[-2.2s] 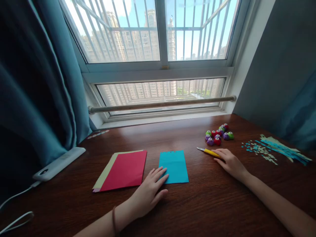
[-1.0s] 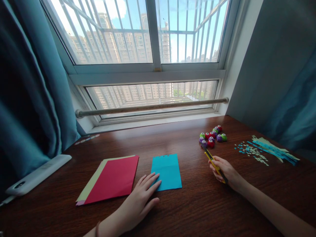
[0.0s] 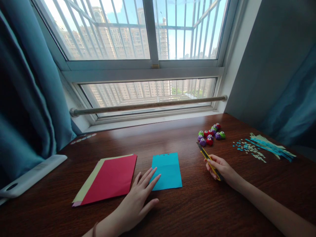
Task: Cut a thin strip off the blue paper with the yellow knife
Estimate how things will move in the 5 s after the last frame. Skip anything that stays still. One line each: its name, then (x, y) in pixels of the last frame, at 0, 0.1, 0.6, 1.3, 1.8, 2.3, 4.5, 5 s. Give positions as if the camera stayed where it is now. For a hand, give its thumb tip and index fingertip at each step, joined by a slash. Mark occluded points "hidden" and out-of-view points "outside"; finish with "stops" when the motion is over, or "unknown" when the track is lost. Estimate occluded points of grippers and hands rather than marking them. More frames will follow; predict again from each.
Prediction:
yellow utility knife: (209, 161) (209, 161) (209, 161) (286, 141) (273, 141) (269, 142) (273, 144) (262, 142)
right hand: (208, 159)/(207, 161) (208, 159)/(207, 161) (207, 161)/(207, 162) (271, 141)/(273, 143) (261, 142)/(260, 142) (258, 141)/(260, 140) (263, 149)/(264, 148) (253, 146)/(253, 146)

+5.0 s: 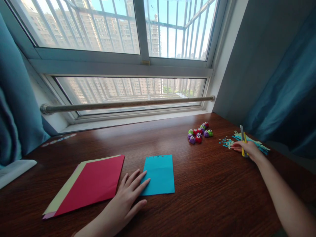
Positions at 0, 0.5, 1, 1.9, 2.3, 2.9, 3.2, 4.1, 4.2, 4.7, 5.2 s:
yellow utility knife: (243, 140) (249, 140) (246, 140) (251, 139) (220, 146) (165, 159) (165, 159) (166, 159) (167, 158) (166, 158) (167, 156)
blue paper sheet: (159, 174) (159, 174) (159, 174) (159, 174) (159, 179) (160, 185) (161, 188) stops
right hand: (236, 143)/(236, 143) (240, 140)/(240, 140) (237, 139)/(236, 137) (247, 133)/(243, 137) unknown

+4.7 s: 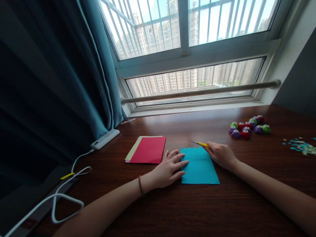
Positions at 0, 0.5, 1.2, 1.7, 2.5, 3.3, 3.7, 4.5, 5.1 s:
yellow utility knife: (202, 144) (204, 142) (204, 143) (209, 141) (211, 138) (203, 138) (210, 140) (214, 140) (214, 139)

